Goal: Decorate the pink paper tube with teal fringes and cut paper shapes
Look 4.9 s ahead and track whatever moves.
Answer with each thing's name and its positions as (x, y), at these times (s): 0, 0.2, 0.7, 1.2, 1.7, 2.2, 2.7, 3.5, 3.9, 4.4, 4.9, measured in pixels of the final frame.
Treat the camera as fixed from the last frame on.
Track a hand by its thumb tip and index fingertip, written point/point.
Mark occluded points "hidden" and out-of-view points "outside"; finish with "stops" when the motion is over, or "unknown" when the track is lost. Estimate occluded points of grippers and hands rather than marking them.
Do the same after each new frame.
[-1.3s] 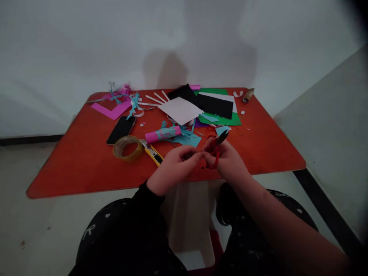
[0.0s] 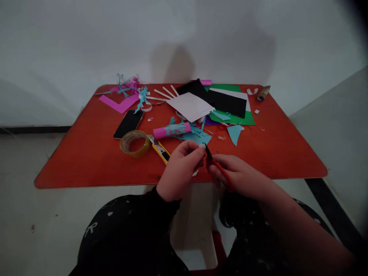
red-handled scissors: (215, 164) (215, 163) (217, 162) (223, 166) (225, 169) (226, 170) (235, 151) (243, 144) (236, 147) (218, 165) (219, 165)
small white paper circle: (202, 146) (203, 147) (203, 147) (207, 153) (209, 156) (210, 158) (213, 162) (219, 154) (214, 150) (209, 147) (209, 148)
left hand: (208, 147)/(198, 154) (208, 147)/(199, 154) (208, 147)/(199, 155) (213, 154)/(201, 159) (216, 159)/(204, 162) (214, 161)/(204, 163) (218, 162)/(206, 166) (220, 157)/(219, 161) (215, 151)/(213, 161) (211, 148)/(209, 157) (212, 149)/(209, 158)
right hand: (204, 171)/(210, 175) (205, 170)/(211, 175) (207, 169)/(218, 177) (215, 174)/(229, 179) (216, 181)/(226, 185) (217, 181)/(229, 186) (218, 160)/(222, 161) (219, 152)/(224, 156) (214, 154)/(218, 156) (207, 173)/(209, 175) (206, 172)/(212, 176)

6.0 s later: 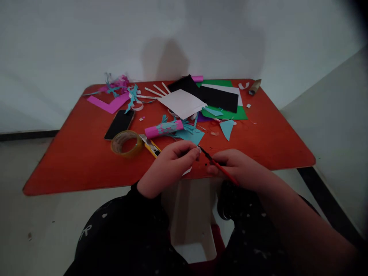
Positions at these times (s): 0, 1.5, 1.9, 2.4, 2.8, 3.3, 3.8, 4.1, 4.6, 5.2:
red-handled scissors: (214, 163) (240, 141) (245, 136) stops
small white paper circle: (198, 150) (198, 153) (198, 154) (219, 161) (214, 159) (210, 157) stops
small white paper circle: hidden hidden hidden hidden (221, 155) (216, 159) stops
left hand: (202, 151)/(198, 160) (203, 153)/(198, 162) (203, 157)/(197, 163) (225, 165)/(214, 169) (214, 157)/(209, 161) (211, 155)/(204, 156) (198, 168)/(205, 164) (197, 173)/(205, 167) (199, 171)/(205, 167) (154, 138)/(161, 133)
right hand: (204, 172)/(221, 175) (241, 151)/(245, 152) (245, 140)/(247, 140) (220, 167)/(211, 161) (224, 156)/(219, 155) (220, 160)/(219, 160) (218, 173)/(207, 162) (219, 171)/(215, 171) (231, 157)/(223, 156) (213, 163)/(213, 167)

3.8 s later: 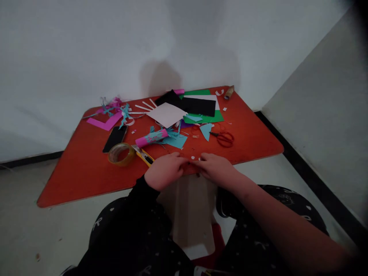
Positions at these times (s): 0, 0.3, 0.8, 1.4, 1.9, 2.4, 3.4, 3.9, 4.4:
white square paper sheet: (167, 114) (167, 114) (167, 114) (167, 114) (167, 114) (167, 114) (166, 114) (177, 89) (187, 101)
left hand: (181, 167)/(189, 163) (181, 172)/(189, 166) (182, 170)/(188, 166) (141, 146)/(147, 142) (113, 141)/(113, 136) (170, 158)/(173, 158) (168, 148)/(170, 145) (168, 146)/(169, 143) (173, 150)/(175, 144)
right hand: (200, 169)/(191, 162) (200, 168)/(198, 169) (208, 154)/(203, 154) (194, 162)/(195, 165) (192, 135)/(191, 138) (171, 144)/(169, 144) (180, 125)/(173, 125) (180, 109)/(178, 104) (186, 130)/(182, 132)

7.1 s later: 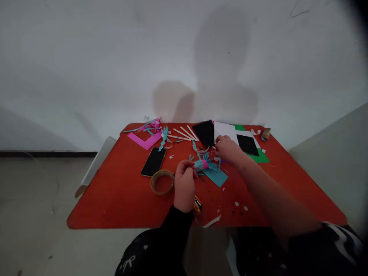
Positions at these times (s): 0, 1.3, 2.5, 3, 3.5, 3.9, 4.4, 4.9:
short white paper strip: hidden (241, 195) (251, 208) (259, 223) (264, 227) (282, 242) (267, 222) (244, 194)
left hand: (193, 170)/(192, 166) (245, 198)/(235, 186) (255, 209)/(243, 199) (262, 221)/(249, 212) (287, 246)/(266, 231) (294, 261)/(277, 236) (266, 229)/(264, 215) (251, 205)/(247, 202)
right hand: (215, 150)/(216, 152) (249, 200)/(241, 197) (262, 214)/(256, 213) (263, 237)/(256, 234) (272, 238)/(265, 240) (286, 235)/(278, 243) (272, 231)/(269, 234) (263, 206)/(253, 203)

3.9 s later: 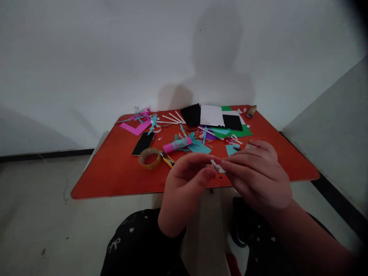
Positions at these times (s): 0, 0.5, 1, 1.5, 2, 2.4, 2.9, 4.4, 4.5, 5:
red-handled scissors: (253, 153) (253, 153) (253, 153) (247, 152) (255, 148) (231, 169) (234, 169) (233, 166) (233, 166) (237, 165)
short white paper strip: (217, 166) (213, 160) (207, 150) (205, 149) (200, 154) (208, 154) (216, 156) (217, 156) stops
left hand: (212, 168)/(211, 160) (208, 161)/(210, 154) (209, 155)/(209, 155) (203, 153)/(201, 154) (197, 159)/(197, 162) (205, 160)/(204, 163) (212, 162)/(212, 164) (214, 162)/(213, 164) stops
right hand: (228, 168)/(217, 170) (221, 169)/(216, 169) (223, 157)/(218, 159) (247, 155)/(247, 155) (252, 153)/(258, 150) (222, 174)/(228, 175) (223, 172)/(225, 174) (223, 171)/(238, 178) (223, 171)/(237, 179) (228, 169)/(239, 178)

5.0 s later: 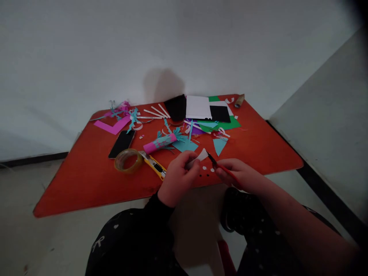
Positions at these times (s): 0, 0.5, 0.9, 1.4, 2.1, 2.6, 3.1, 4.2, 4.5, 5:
red-handled scissors: (220, 167) (222, 165) (227, 163) (230, 144) (242, 140) (239, 140) (221, 150) (178, 167) stops
short white paper strip: (202, 155) (202, 154) (199, 153) (210, 151) (221, 146) (223, 144) hidden hidden hidden hidden
left hand: (198, 161)/(198, 163) (198, 160)/(198, 163) (195, 158)/(196, 160) (206, 157)/(205, 160) (211, 144)/(215, 139) (209, 141)/(214, 135) (209, 154)/(206, 156) (165, 150)/(166, 154) (169, 151)/(169, 154) (171, 152)/(171, 154)
right hand: (212, 171)/(225, 178) (213, 170)/(227, 175) (217, 169)/(224, 171) (214, 149)/(217, 150) (228, 143)/(228, 145) (225, 144)/(227, 147) (212, 156)/(214, 158) (170, 175)/(178, 179) (171, 173)/(176, 178) (172, 169)/(178, 177)

